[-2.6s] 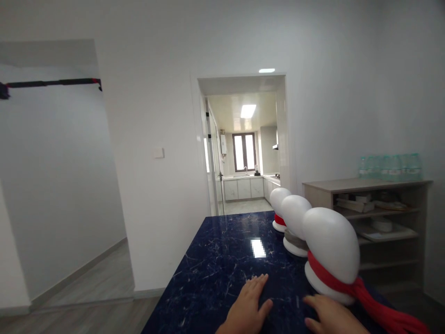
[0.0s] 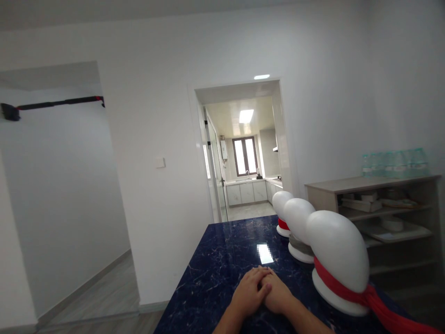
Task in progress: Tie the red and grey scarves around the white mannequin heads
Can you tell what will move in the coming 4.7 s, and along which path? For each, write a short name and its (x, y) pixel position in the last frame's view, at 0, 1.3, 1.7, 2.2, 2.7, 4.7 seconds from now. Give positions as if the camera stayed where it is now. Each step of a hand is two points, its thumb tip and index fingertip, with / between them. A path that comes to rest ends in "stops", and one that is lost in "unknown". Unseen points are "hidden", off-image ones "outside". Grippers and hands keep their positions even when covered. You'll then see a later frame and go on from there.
left hand: (271, 289)/(272, 271) (271, 287)/(272, 272) (271, 287)/(271, 271) (265, 277)/(268, 268) (263, 272)/(264, 267) unknown
right hand: (257, 291)/(250, 273) (256, 291)/(248, 275) (256, 291)/(247, 275) (256, 291)/(247, 280) (312, 219)/(318, 201) unknown

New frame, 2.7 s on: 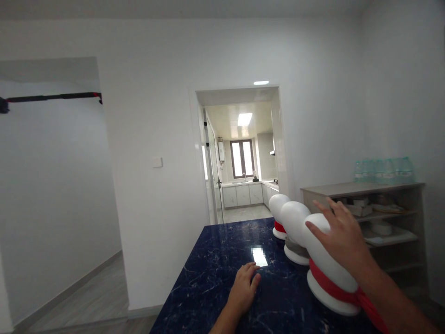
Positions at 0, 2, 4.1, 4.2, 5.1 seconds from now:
white mannequin head: (331, 260) hidden (237, 240) stops
coral red scarf: (353, 297) hidden (322, 312) (322, 312) (274, 311)

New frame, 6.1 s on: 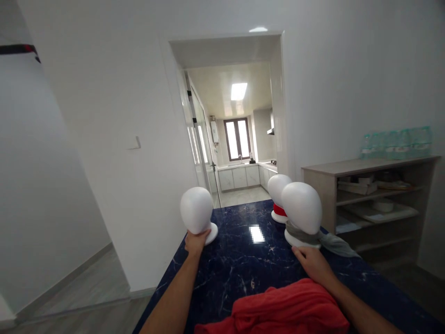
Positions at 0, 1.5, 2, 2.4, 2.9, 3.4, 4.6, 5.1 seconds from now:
white mannequin head: (302, 213) hidden hidden (250, 222) (230, 232) stops
grey scarf: (321, 239) hidden hidden (309, 247) (292, 250) (291, 251) (333, 269) (342, 269)
left hand: (209, 229)/(193, 229) (209, 264)/(203, 259) (210, 266)/(206, 259) (211, 266)/(207, 256) (223, 278)/(216, 253) (232, 272)/(216, 242) (233, 274)/(215, 243) (214, 272)/(222, 265)

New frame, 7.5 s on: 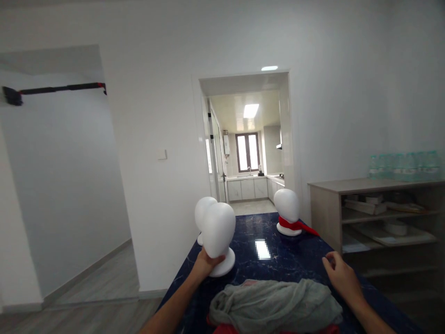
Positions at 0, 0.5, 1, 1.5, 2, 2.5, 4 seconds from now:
white mannequin head: (218, 237) (195, 242) stops
coral red scarf: (233, 329) (233, 329) (233, 329) (319, 332) (272, 287) (245, 261) (245, 260)
grey scarf: (275, 304) (275, 304) (275, 304) (288, 304) (252, 267) (228, 243) (231, 249)
bright red scarf: (298, 225) (298, 225) (298, 225) (298, 225) (298, 225) (298, 225) (288, 225)
left hand: (223, 256)/(214, 241) (202, 258)/(194, 246) (201, 262)/(193, 258) outside/(294, 315) unknown
right hand: (324, 257)/(327, 260) (324, 258)/(326, 260) (324, 258)/(326, 260) (324, 259)/(324, 259) (321, 260)/(322, 259) (322, 261)/(322, 261) (288, 228)/(291, 231)

